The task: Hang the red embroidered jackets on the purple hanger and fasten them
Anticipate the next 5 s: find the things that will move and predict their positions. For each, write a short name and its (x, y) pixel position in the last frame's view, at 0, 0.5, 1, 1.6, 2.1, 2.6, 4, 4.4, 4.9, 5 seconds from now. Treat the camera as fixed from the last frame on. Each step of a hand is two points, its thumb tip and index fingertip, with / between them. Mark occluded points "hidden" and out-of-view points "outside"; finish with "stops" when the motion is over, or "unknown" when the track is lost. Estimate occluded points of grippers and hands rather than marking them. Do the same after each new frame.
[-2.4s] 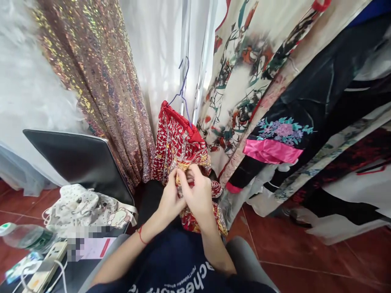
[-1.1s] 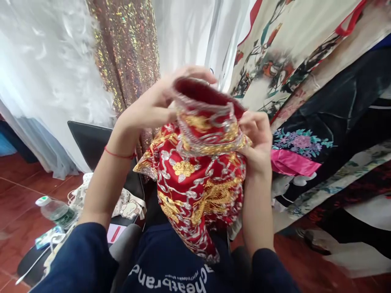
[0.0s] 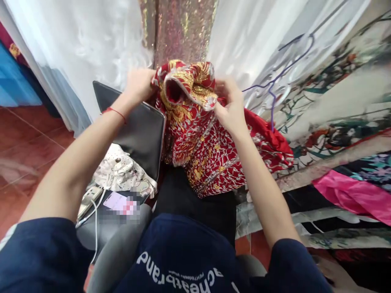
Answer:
red and gold embroidered jacket: (185, 110) (130, 118) (139, 116) (135, 117) (134, 116) (139, 111) stops
red embroidered skirt with satin waistband: (235, 156) (235, 156) (235, 156) (235, 156) (235, 156) (242, 147) (239, 139) (246, 140) (238, 145) (237, 142)
left hand: (165, 84)/(160, 85) (101, 108)/(107, 98) (112, 132)/(120, 118) unknown
right hand: (206, 99)/(201, 78) (140, 139)/(125, 120) (141, 141)/(127, 128) (141, 142)/(125, 128) (151, 144)/(128, 134) (224, 123)/(222, 115) (262, 131)/(261, 128) (220, 125)/(219, 113) (248, 151)/(242, 155) (239, 144)/(235, 146)

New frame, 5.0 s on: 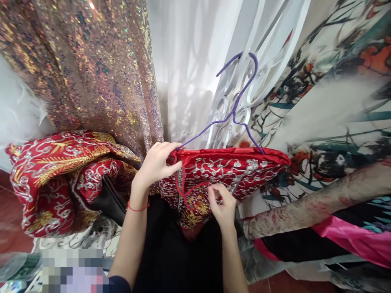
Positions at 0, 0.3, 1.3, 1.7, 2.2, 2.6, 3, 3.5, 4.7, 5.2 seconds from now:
red embroidered skirt with satin waistband: (211, 181) (214, 180) (218, 180) (215, 181) (211, 181) (213, 182) (205, 192) (213, 208) (182, 167) (151, 134)
left hand: (180, 160)/(183, 149) (182, 155)/(182, 154) (186, 150)/(179, 157) (191, 152)/(181, 155) (175, 148)/(175, 143) (154, 140)/(156, 132) (155, 149)/(155, 149) (196, 191)/(188, 169) (148, 119)/(158, 107) (55, 53)/(57, 41)
right hand: (211, 189)/(208, 190) (177, 163)/(177, 164) (178, 172)/(178, 176) (179, 197)/(178, 200) (252, 163)/(265, 150) (288, 173)/(281, 163) (278, 183)/(271, 178) (271, 201)/(268, 198) unknown

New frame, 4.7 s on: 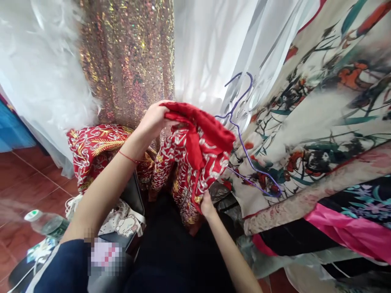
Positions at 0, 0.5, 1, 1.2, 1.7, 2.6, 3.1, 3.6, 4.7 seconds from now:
red embroidered skirt with satin waistband: (192, 155) (170, 127) (122, 113) (69, 123) (99, 170) (73, 176) (123, 176) (183, 179) (210, 184)
left hand: (170, 115)/(179, 106) (122, 70)/(125, 63) (29, 94)/(10, 99) outside (58, 182)/(66, 182) (43, 205)/(42, 199) (89, 179)/(98, 174) unknown

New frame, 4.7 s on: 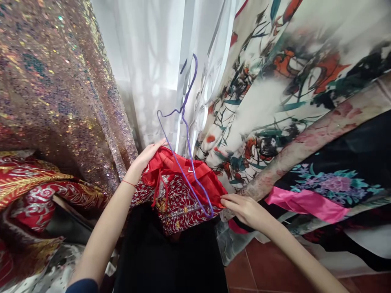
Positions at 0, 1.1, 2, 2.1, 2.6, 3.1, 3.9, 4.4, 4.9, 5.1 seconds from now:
red embroidered skirt with satin waistband: (180, 194) (192, 198) (174, 202) (173, 203) (168, 197) (166, 195) (178, 197) (175, 192) (177, 186) (170, 187)
left hand: (167, 139)/(171, 145) (161, 164)/(165, 165) (139, 198)/(127, 194) (141, 197)/(132, 197) (111, 148)/(114, 157) (64, 118)/(77, 126) (84, 150)/(88, 154) (113, 145)/(116, 143) (90, 123)/(92, 138) (100, 115)/(102, 126)
right hand: (232, 204)/(221, 204) (227, 148)/(216, 147) (201, 154)/(195, 155) (202, 154)/(195, 154) (200, 156)/(193, 154) (205, 163)/(199, 160) (241, 174)/(240, 172) (218, 178)/(214, 176) (230, 155)/(226, 157) (223, 148)/(220, 149)

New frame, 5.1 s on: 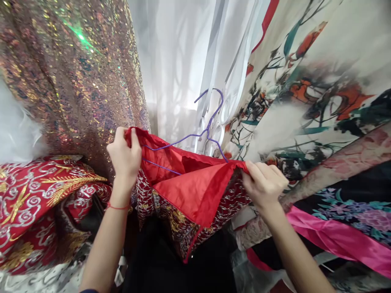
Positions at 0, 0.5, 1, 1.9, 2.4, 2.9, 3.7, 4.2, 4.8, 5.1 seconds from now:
red embroidered skirt with satin waistband: (186, 198) (181, 194) (180, 194) (174, 183) (176, 181) (176, 182) (176, 182) (172, 182) stops
left hand: (137, 132)/(137, 140) (139, 146)/(151, 146) (149, 142)/(149, 140) (157, 140)/(157, 144) (152, 143)/(153, 149) (152, 144)/(155, 147) (152, 145)/(154, 149) (150, 146)/(149, 149) (158, 142)/(155, 144) (161, 145)/(164, 145)
right hand: (240, 166)/(237, 167) (189, 176)/(179, 173) (170, 149)/(168, 153) (165, 145)/(166, 145) (162, 148)/(164, 148) (159, 148)/(154, 151) (160, 124)/(160, 120) (187, 164)/(189, 155) (179, 145)/(174, 145) (177, 150)/(174, 148)

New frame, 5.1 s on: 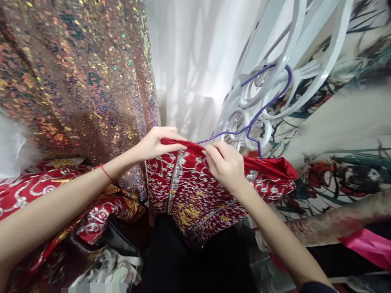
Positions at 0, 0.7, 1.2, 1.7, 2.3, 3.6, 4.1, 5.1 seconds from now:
red embroidered skirt with satin waistband: (205, 191) (213, 189) (213, 181) (215, 187) (216, 181) stops
right hand: (208, 152)/(202, 149) (288, 175)/(286, 177) (289, 145)/(297, 147) (230, 184)/(231, 183) (172, 188)/(172, 192) (170, 192)/(168, 196) (171, 192)/(168, 197) (170, 187)/(170, 190)

